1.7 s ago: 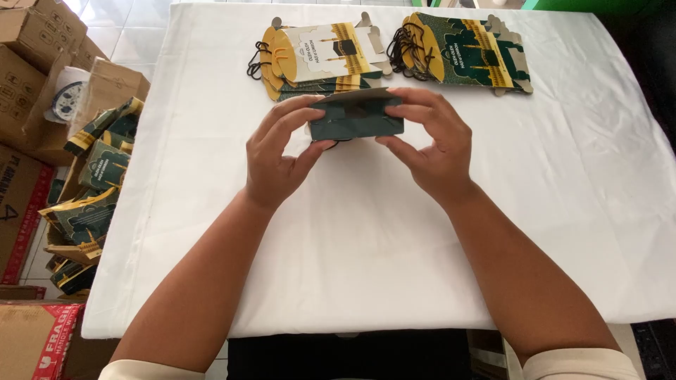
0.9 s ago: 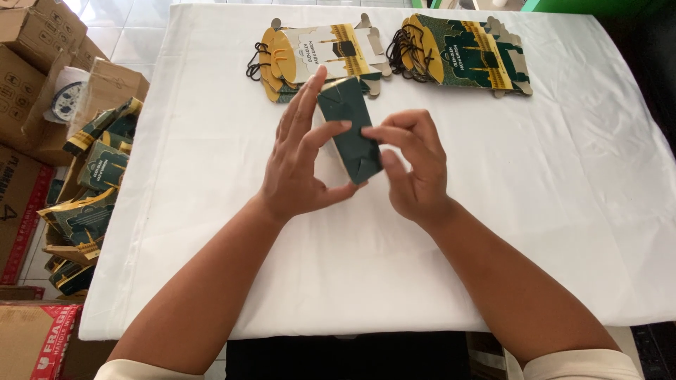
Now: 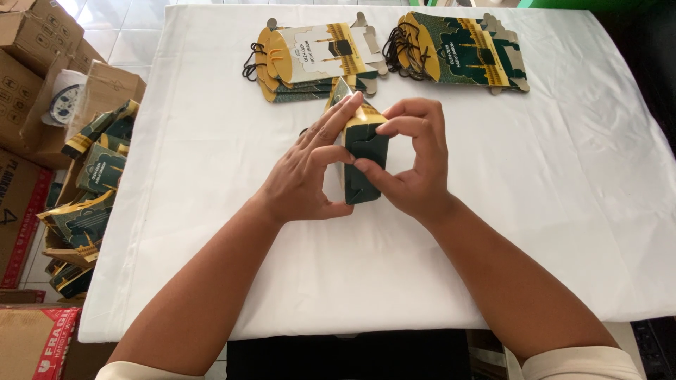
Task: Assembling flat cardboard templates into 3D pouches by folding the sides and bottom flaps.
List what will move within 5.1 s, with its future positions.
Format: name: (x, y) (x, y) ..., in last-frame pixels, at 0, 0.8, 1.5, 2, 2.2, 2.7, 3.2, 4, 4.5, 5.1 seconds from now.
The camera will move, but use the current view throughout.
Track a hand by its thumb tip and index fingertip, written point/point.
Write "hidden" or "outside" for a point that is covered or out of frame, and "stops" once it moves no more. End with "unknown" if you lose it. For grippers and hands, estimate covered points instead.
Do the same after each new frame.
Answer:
green and yellow cardboard pouch: (360, 148) (359, 145) (360, 146) (359, 132) (353, 141) (347, 146) (349, 149) (352, 157) (350, 157) (358, 142)
left hand: (360, 195)/(349, 162) (360, 192)/(343, 155) (362, 186)/(347, 157) (364, 168)/(344, 133) (356, 166)/(317, 107) (353, 182)/(323, 128) (356, 180)/(332, 131) (353, 186)/(330, 135) (346, 181)/(326, 133) (345, 159)/(327, 113)
right hand: (362, 157)/(383, 129) (372, 144)/(383, 126) (377, 140)/(381, 128) (350, 167)/(383, 101) (358, 161)/(364, 118) (353, 175)/(366, 121) (360, 172)/(368, 135) (342, 183)/(369, 126) (347, 179)/(370, 130) (365, 178)/(418, 98)

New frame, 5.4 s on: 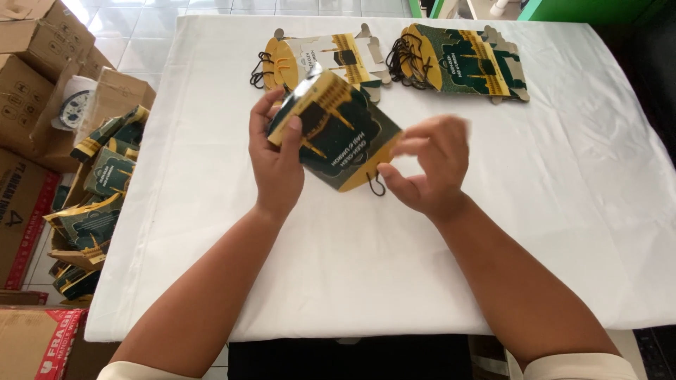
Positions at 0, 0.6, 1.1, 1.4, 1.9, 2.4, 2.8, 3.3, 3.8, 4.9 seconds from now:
green and yellow cardboard pouch: (336, 132) (374, 101) (355, 135) (357, 141) (357, 144) (357, 137) (359, 140) (366, 152) (354, 135) (354, 145)
left hand: (296, 121)/(283, 95) (349, 157)/(322, 115) (372, 182)/(326, 93) (367, 182)/(334, 104) (372, 184)/(339, 107) (367, 175)/(329, 98) (371, 177)/(334, 99) (369, 186)/(344, 115) (367, 166)/(312, 97) (337, 142)/(329, 131)
right hand: (375, 175)/(397, 159) (404, 110)/(402, 95) (376, 172)/(374, 104) (380, 173)/(388, 144) (366, 177)/(363, 154) (389, 159)/(401, 151) (414, 153)/(430, 149) (419, 154)/(416, 130) (382, 140)/(381, 111) (382, 141)/(377, 118)

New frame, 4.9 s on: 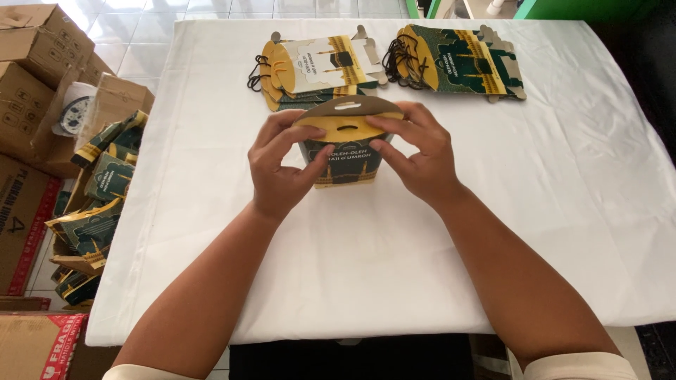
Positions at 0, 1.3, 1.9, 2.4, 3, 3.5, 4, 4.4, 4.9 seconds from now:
green and yellow cardboard pouch: (346, 146) (355, 157) (344, 144) (352, 152) (379, 148) (136, 93) outside (59, 202) (59, 202)
left hand: (330, 143)/(321, 132) (361, 177)/(351, 129) (327, 153)/(326, 123) (317, 149)/(338, 139) (363, 187)/(346, 126) (84, 121)/(61, 104) outside (118, 123)/(108, 109) (361, 164)/(357, 145)
right hand: (375, 141)/(369, 119) (350, 189)/(353, 144) (361, 163)/(395, 105) (388, 140)/(374, 124) (383, 131)/(409, 114) (354, 174)/(345, 137) (348, 212)/(321, 171) (355, 200)/(331, 177) (415, 103)/(434, 74)

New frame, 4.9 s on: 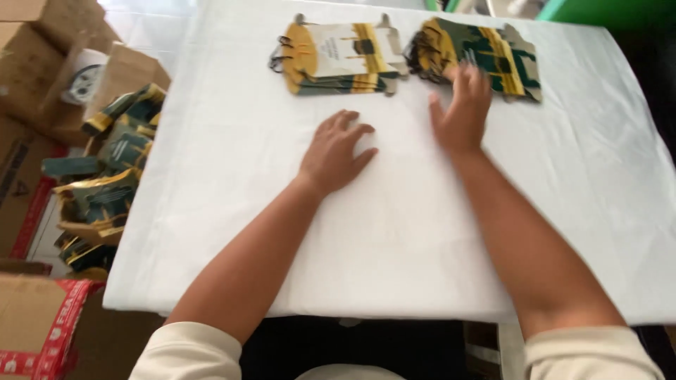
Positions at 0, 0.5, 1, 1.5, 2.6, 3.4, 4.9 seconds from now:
green and yellow cardboard pouch: (481, 55) (491, 20) (329, 89) (368, 127) (382, 117) (371, 114) (359, 117)
left hand: (375, 150)/(372, 132) (372, 140)/(370, 124) (318, 85)/(311, 81) (357, 138)/(347, 134) (365, 128)/(369, 84) (378, 150)/(373, 106) (367, 167)/(374, 128)
right hand: (433, 94)/(454, 66) (519, 60)/(517, 28) (367, 139)/(370, 128) (379, 132)/(392, 107) (380, 143)/(392, 130) (388, 126)/(382, 112) (380, 163)/(402, 136)

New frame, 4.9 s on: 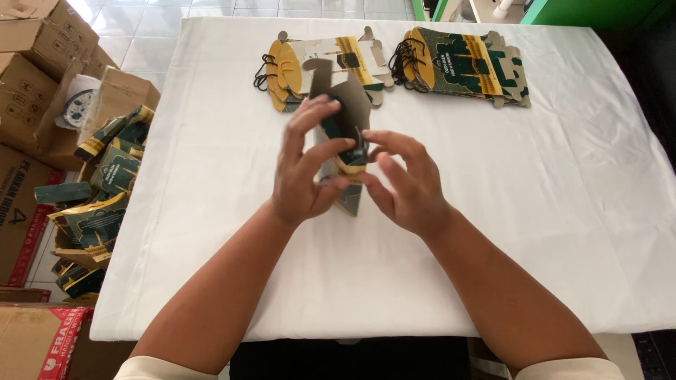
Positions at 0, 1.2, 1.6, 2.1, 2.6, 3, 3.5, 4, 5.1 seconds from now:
green and yellow cardboard pouch: (344, 132) (356, 135) (357, 132) (361, 117) (365, 117) (349, 124) (348, 122) (347, 108) (372, 138)
left hand: (348, 187)/(354, 146) (348, 182)/(343, 163) (349, 183)/(345, 159) (325, 138)/(305, 94) (361, 166)/(357, 144) (353, 171)/(352, 151) (348, 170)/(347, 162) (349, 148)/(318, 137) (359, 162)/(346, 151)
right hand: (363, 181)/(379, 155) (364, 170)/(363, 159) (357, 190)/(355, 155) (398, 131)/(403, 110) (367, 162)/(362, 148) (363, 167)/(370, 163) (361, 168)/(355, 165) (378, 177)/(358, 143) (362, 148)/(372, 142)

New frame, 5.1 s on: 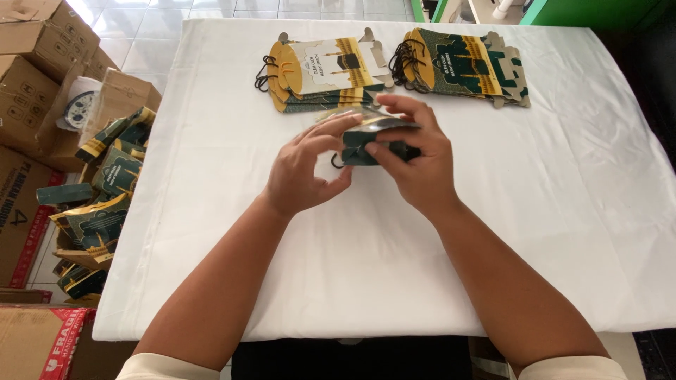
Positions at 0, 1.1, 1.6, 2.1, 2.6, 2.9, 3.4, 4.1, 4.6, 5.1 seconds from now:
green and yellow cardboard pouch: (372, 137) (370, 136) (358, 135) (350, 143) (351, 146) (351, 145) (346, 138) (350, 126) (360, 118) (354, 120)
left hand: (359, 162)/(347, 151) (361, 159)/(331, 161) (358, 152)/(357, 130) (342, 143)/(349, 133) (356, 157)/(352, 153) (358, 159)/(350, 152) (363, 160)/(359, 151) (347, 150)/(335, 116) (334, 141)/(325, 123) (344, 163)/(313, 120)
right hand: (363, 148)/(372, 142) (406, 147)/(373, 124) (375, 145)/(367, 124) (399, 151)/(358, 131) (361, 154)/(365, 142) (360, 150)/(361, 143) (361, 151)/(359, 137) (362, 150)/(364, 128) (379, 137)/(391, 114) (357, 160)/(376, 132)

